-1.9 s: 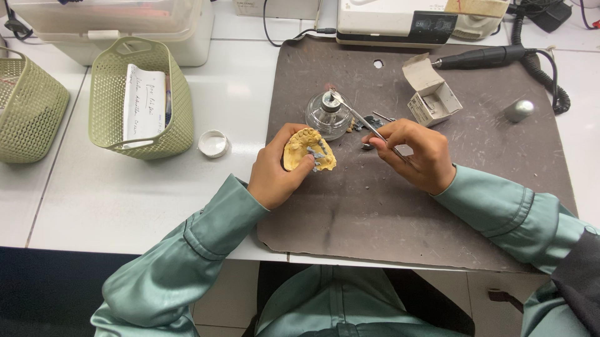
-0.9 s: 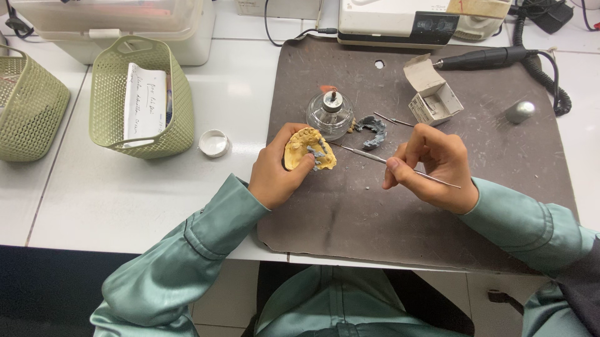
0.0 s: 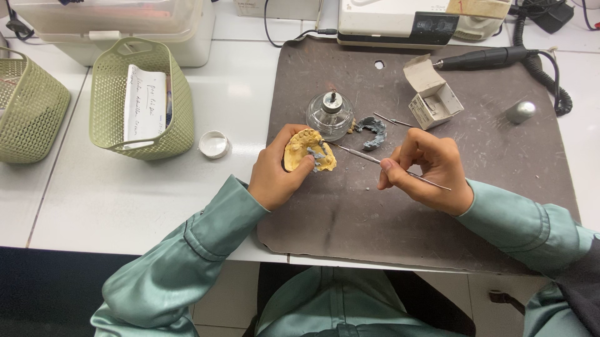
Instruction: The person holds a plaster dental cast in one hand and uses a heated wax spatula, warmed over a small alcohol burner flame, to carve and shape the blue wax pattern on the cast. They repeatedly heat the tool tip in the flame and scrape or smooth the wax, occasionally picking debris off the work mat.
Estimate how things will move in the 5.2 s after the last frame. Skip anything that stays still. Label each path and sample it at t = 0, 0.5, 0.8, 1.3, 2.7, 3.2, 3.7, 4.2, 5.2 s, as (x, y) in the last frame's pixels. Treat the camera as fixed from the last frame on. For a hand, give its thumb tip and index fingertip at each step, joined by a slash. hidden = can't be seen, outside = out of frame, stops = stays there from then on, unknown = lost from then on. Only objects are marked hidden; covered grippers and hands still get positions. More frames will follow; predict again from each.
metal wax spatula: (384, 165) (384, 166) (385, 166) (390, 159) (379, 125) (378, 164) (361, 181) (359, 180) (374, 173)
right hand: (386, 164)/(408, 170) (385, 167)/(408, 171) (385, 167)/(409, 173) (392, 158)/(411, 164) (383, 137)/(392, 128) (378, 172)/(392, 171) (368, 195)/(384, 196) (365, 194)/(383, 196) (375, 181)/(392, 181)

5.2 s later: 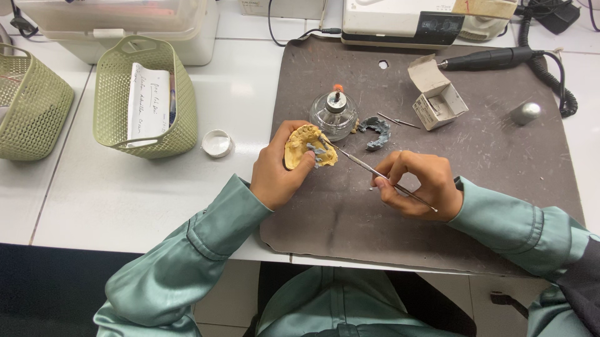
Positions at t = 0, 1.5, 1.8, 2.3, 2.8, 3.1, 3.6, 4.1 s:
metal wax spatula: (377, 173) (378, 176) (376, 179) (377, 177) (380, 128) (380, 125) (382, 124) (367, 173)
right hand: (379, 181)/(395, 181) (379, 184)/(396, 185) (377, 185)/(394, 187) (378, 185)/(395, 188) (388, 146)/(395, 133) (389, 141)/(395, 130) (391, 137)/(397, 127) (376, 187)/(386, 181)

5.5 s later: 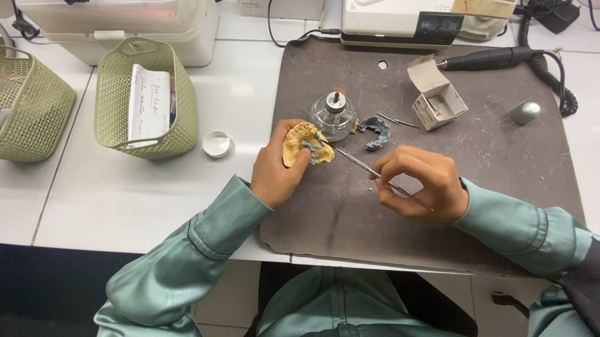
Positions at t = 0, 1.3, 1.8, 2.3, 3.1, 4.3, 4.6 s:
metal wax spatula: (377, 174) (381, 175) (382, 174) (382, 174) (388, 123) (386, 125) (373, 174)
right hand: (380, 185)/(387, 180) (383, 183)/(388, 181) (383, 181)/(390, 179) (383, 180)/(390, 178) (394, 130)/(407, 123) (390, 136)/(402, 127) (374, 181)/(389, 180)

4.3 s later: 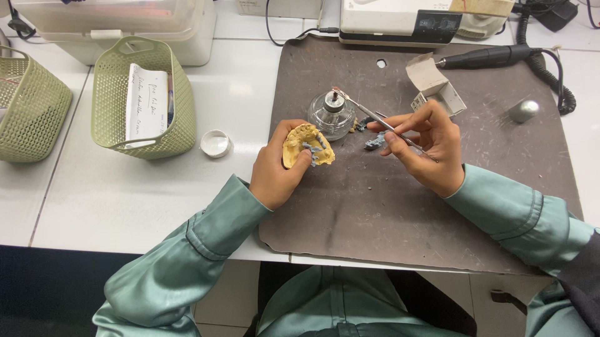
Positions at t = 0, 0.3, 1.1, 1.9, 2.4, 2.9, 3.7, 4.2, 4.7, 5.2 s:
metal wax spatula: (384, 124) (372, 173) (363, 182) (374, 177) (374, 176) (374, 178) (375, 181) (371, 183) (382, 124) (382, 122)
right hand: (389, 135)/(401, 126) (373, 180)/(387, 179) (365, 192)/(381, 192) (371, 184)/(383, 180) (372, 184)/(384, 182) (372, 185)/(385, 184) (374, 190)/(387, 188) (372, 193)/(384, 191) (386, 136)/(401, 127) (385, 133)/(399, 123)

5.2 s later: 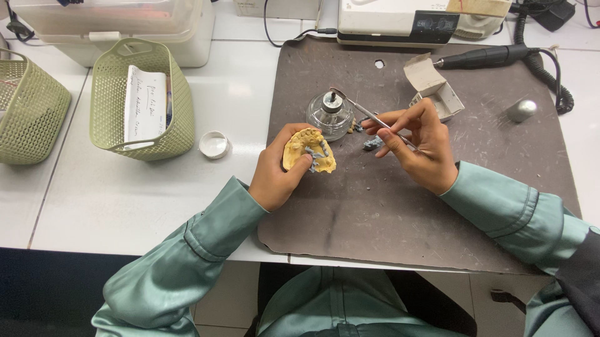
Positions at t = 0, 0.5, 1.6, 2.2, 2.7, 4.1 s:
metal wax spatula: (381, 123) (380, 126) (363, 182) (372, 179) (387, 169) (389, 176)
right hand: (383, 133)/(397, 123) (381, 137)/(395, 126) (363, 191)/(382, 193) (368, 185)/(386, 186) (385, 177)/(399, 175) (384, 180)/(394, 178)

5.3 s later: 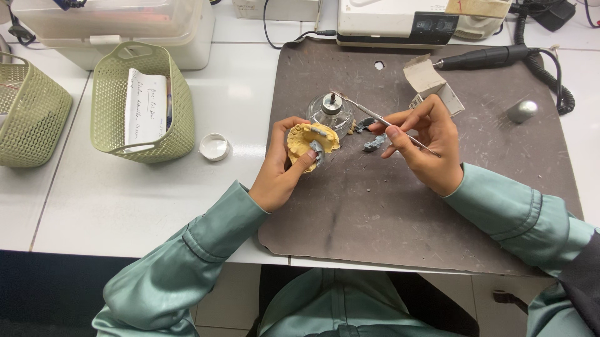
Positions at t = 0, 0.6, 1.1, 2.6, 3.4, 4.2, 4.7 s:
metal wax spatula: (385, 123) (384, 122) (386, 129) (368, 179) (385, 165) (385, 172) (382, 172)
right hand: (392, 129)/(407, 122) (392, 129)/(406, 121) (393, 137)/(409, 129) (370, 185)/(388, 187) (387, 173)/(398, 168) (383, 177)/(394, 175) (382, 177)/(391, 175)

